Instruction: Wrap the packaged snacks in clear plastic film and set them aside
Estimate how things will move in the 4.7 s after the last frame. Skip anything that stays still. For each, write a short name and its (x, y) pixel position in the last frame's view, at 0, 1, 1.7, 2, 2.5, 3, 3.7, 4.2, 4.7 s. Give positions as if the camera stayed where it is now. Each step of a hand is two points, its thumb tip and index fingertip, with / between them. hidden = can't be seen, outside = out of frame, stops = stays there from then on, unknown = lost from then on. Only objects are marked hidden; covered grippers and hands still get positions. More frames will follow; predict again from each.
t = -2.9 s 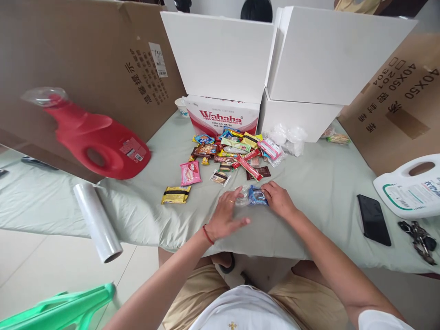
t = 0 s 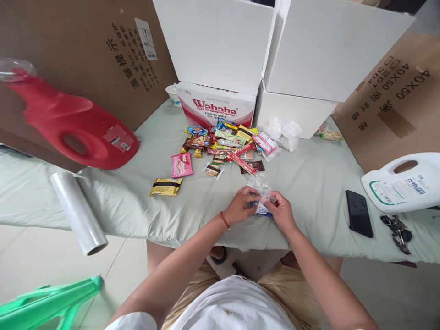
blue snack packet: (262, 207) (264, 210) (262, 212) (265, 212) (267, 212) (263, 210) (261, 218) (268, 228) (327, 176)
clear plastic film sheet: (261, 197) (263, 203) (263, 208) (266, 210) (267, 212) (264, 210) (262, 219) (268, 229) (327, 176)
left hand: (255, 207)/(264, 199) (259, 198)/(244, 178) (257, 202)/(258, 203) (252, 211)/(258, 206) (268, 213)/(270, 209) (265, 218)/(265, 204) (263, 210)/(261, 208) (267, 217)/(262, 197) (215, 206)/(211, 200)
right hand: (263, 199)/(265, 199) (254, 184)/(261, 180) (263, 215)/(257, 218) (265, 219)/(255, 220) (270, 227)/(258, 222) (275, 222)/(266, 209) (266, 214)/(262, 213) (274, 219)/(273, 224) (330, 171)/(337, 175)

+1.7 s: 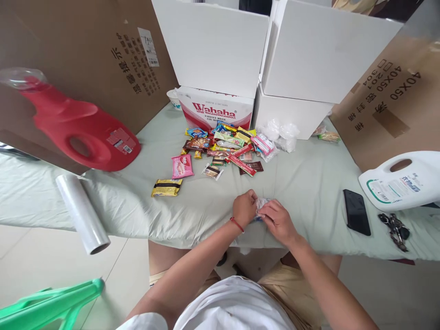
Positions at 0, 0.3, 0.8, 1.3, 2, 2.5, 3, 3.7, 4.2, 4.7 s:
blue snack packet: (260, 211) (263, 211) (264, 211) (262, 209) (259, 217) (265, 226) (323, 176) (339, 143) stops
clear plastic film sheet: (261, 207) (263, 209) (264, 210) (262, 209) (259, 217) (265, 226) (323, 176) (339, 143) stops
clear plastic film sheet: hidden hidden hidden hidden hidden hidden hidden hidden (282, 148) (274, 198)
folded clear plastic film piece: hidden hidden hidden hidden hidden hidden hidden hidden (287, 138) (288, 184)
left hand: (256, 202)/(257, 203) (251, 211)/(257, 205) (266, 212)/(268, 208) (264, 217)/(264, 204) (261, 209)/(259, 208) (266, 216)/(260, 196) (214, 206)/(210, 200) (209, 212)/(202, 218) (210, 216)/(207, 220) (264, 220)/(253, 198)
right hand: (261, 214)/(256, 217) (263, 218)/(253, 219) (268, 226)/(257, 221) (273, 221)/(264, 208) (264, 213)/(260, 212) (272, 218)/(271, 223) (327, 171)/(334, 175) (286, 172)/(285, 171) (275, 153)/(280, 155) (292, 193)/(292, 192)

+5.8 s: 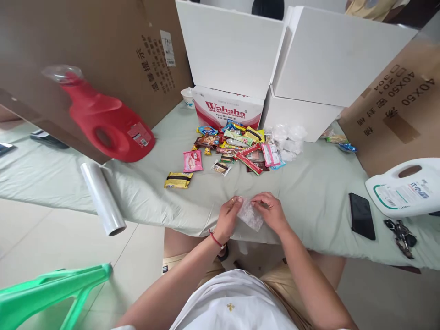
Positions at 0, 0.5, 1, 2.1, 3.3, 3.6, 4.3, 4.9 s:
clear plastic film sheet: (250, 214) (253, 215) (257, 211) (256, 215) (264, 217) (267, 220) (269, 216) (264, 214)
left hand: (243, 198)/(242, 208) (252, 203)/(245, 210) (257, 205)/(249, 212) (229, 198)/(227, 203) (227, 183)/(224, 192) (231, 182)/(228, 191) (241, 184)/(240, 189) (247, 195)/(241, 199)
right hand: (252, 203)/(250, 204) (261, 205)/(255, 205) (266, 208)/(259, 208) (269, 218)/(268, 214) (290, 222)/(290, 219) (296, 219)/(294, 218) (263, 207)/(264, 210) (280, 201)/(282, 204)

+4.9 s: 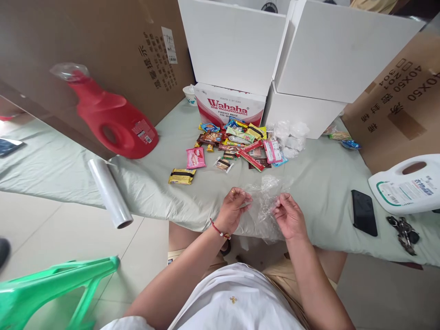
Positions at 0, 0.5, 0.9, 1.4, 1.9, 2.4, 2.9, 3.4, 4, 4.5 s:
left hand: (248, 191)/(243, 195) (227, 179)/(226, 183) (237, 182)/(235, 186) (237, 183)/(234, 186) (230, 186)/(230, 182) (247, 200)/(255, 200) (239, 187)/(245, 182) (244, 191)/(245, 189) (230, 212)/(243, 185) (230, 213)/(245, 185)
right hand: (281, 197)/(282, 199) (295, 192)/(298, 194) (297, 180)/(296, 181) (243, 225)/(244, 231) (236, 232)/(234, 231) (236, 232)/(232, 228) (246, 246)/(244, 250) (233, 257)/(230, 254) (286, 208)/(287, 200) (274, 201)/(267, 198)

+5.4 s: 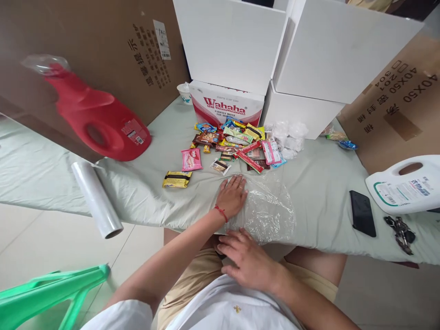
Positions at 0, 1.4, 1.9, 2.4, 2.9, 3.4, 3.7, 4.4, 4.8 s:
clear plastic film sheet: (265, 211) (252, 219) (252, 219) (252, 219) (252, 219) (252, 219) (252, 219) (252, 219) (252, 224)
long red snack bars: (249, 161) (248, 201) (245, 205) (246, 202) (250, 202) (250, 202) (250, 202) (250, 202) (244, 206)
red-brown patterned snack bar: hidden (253, 153) (253, 153) (253, 153) (252, 168) (251, 187) (249, 195) (249, 194) (244, 200)
left hand: (247, 190)/(247, 180) (232, 193)/(241, 181) (232, 187)/(239, 181) (237, 192)/(240, 178) (237, 192)/(242, 181) (229, 186)/(236, 176) (230, 187)/(235, 176) (230, 193)/(220, 167) (218, 207)/(229, 206)
right hand: (222, 265)/(217, 245) (256, 208)/(253, 201) (253, 211)/(253, 207) (248, 208)/(249, 202) (236, 150)/(236, 147) (261, 186)/(260, 185) (255, 190)/(254, 193) (251, 181)/(248, 183) (255, 213)/(250, 214)

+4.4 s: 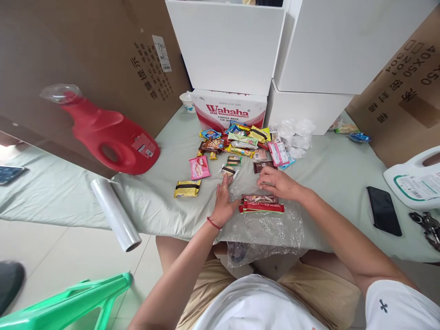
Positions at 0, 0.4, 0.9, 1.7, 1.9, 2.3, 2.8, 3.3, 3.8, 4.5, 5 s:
clear plastic film sheet: (265, 225) (265, 229) (267, 229) (268, 219) (257, 215) (259, 208) (263, 205) (268, 201) (271, 201) (257, 210) (258, 210)
long red snack bars: (262, 208) (256, 211) (262, 212) (272, 210) (260, 209) (260, 208) (264, 209) (268, 205) (271, 204) (258, 212) (259, 213)
red-brown patterned snack bar: (260, 199) (255, 205) (261, 207) (270, 206) (259, 206) (259, 204) (264, 203) (268, 200) (270, 200) (257, 208) (258, 209)
left hand: (240, 198)/(228, 172) (230, 213)/(241, 212) (241, 227)/(255, 223) (255, 218)/(258, 223) (242, 213)/(254, 205) (251, 216)/(250, 215) (236, 210)/(249, 197) (240, 210)/(258, 198) (246, 209)/(268, 203) (237, 207)/(235, 200) (253, 205)/(244, 209)
right hand: (261, 185)/(258, 188) (268, 218)/(263, 219) (273, 221)/(267, 225) (276, 202)/(271, 203) (267, 194)/(265, 197) (267, 194)/(265, 197) (273, 193)/(269, 187) (286, 190)/(286, 188) (284, 185)/(286, 189) (257, 218)/(257, 204) (257, 218)/(257, 204)

